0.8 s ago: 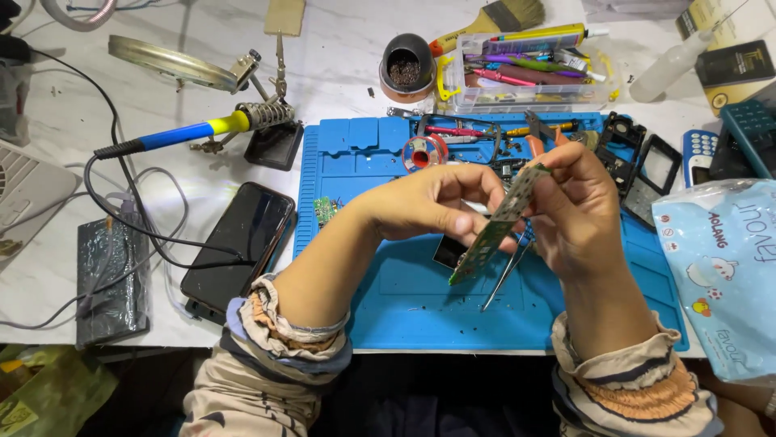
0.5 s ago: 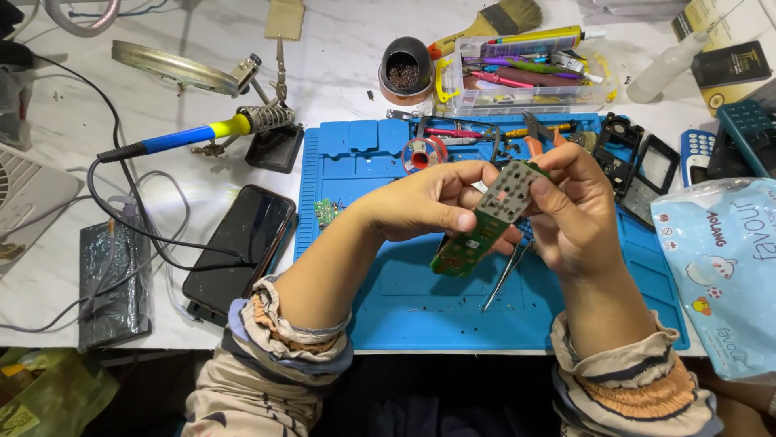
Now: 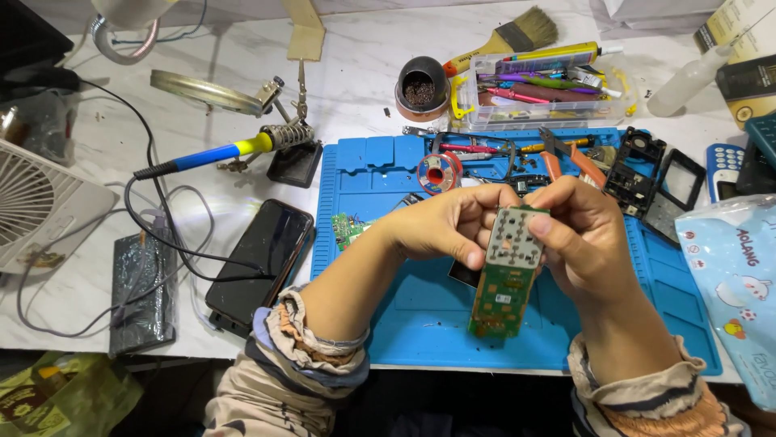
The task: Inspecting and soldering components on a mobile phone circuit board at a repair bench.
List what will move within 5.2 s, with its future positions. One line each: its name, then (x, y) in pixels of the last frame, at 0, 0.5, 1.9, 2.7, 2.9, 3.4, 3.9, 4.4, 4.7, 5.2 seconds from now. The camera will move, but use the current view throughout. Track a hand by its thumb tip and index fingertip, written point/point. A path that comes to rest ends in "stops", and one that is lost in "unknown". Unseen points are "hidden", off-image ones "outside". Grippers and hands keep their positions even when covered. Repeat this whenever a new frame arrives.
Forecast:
green phone circuit board with keypad and attached screen: (507, 272) (504, 281) (481, 264) (457, 237) (456, 227) (482, 207) (482, 203) (499, 232) (502, 252) (498, 255)
silver metal tweezers: (520, 293) (520, 293) (520, 293) (520, 293) (520, 293) (522, 285) (596, 326) (534, 328) (522, 320) (522, 318)
left hand: (479, 267)/(513, 220) (472, 274)/(509, 232) (460, 262)/(503, 215) (442, 219)/(479, 191) (438, 208)/(471, 183) (480, 186)/(485, 172) (496, 191)/(486, 166) (502, 256)/(511, 208) (488, 274)/(496, 237) (479, 275)/(489, 244)
right hand: (534, 217)/(535, 217) (527, 234)/(528, 231) (701, 238)/(720, 180) (672, 403)/(673, 381) (560, 302)/(532, 282) (519, 304)/(497, 289) (594, 329)/(600, 319) (525, 329)/(529, 322) (515, 323)/(521, 318) (515, 314)/(521, 314)

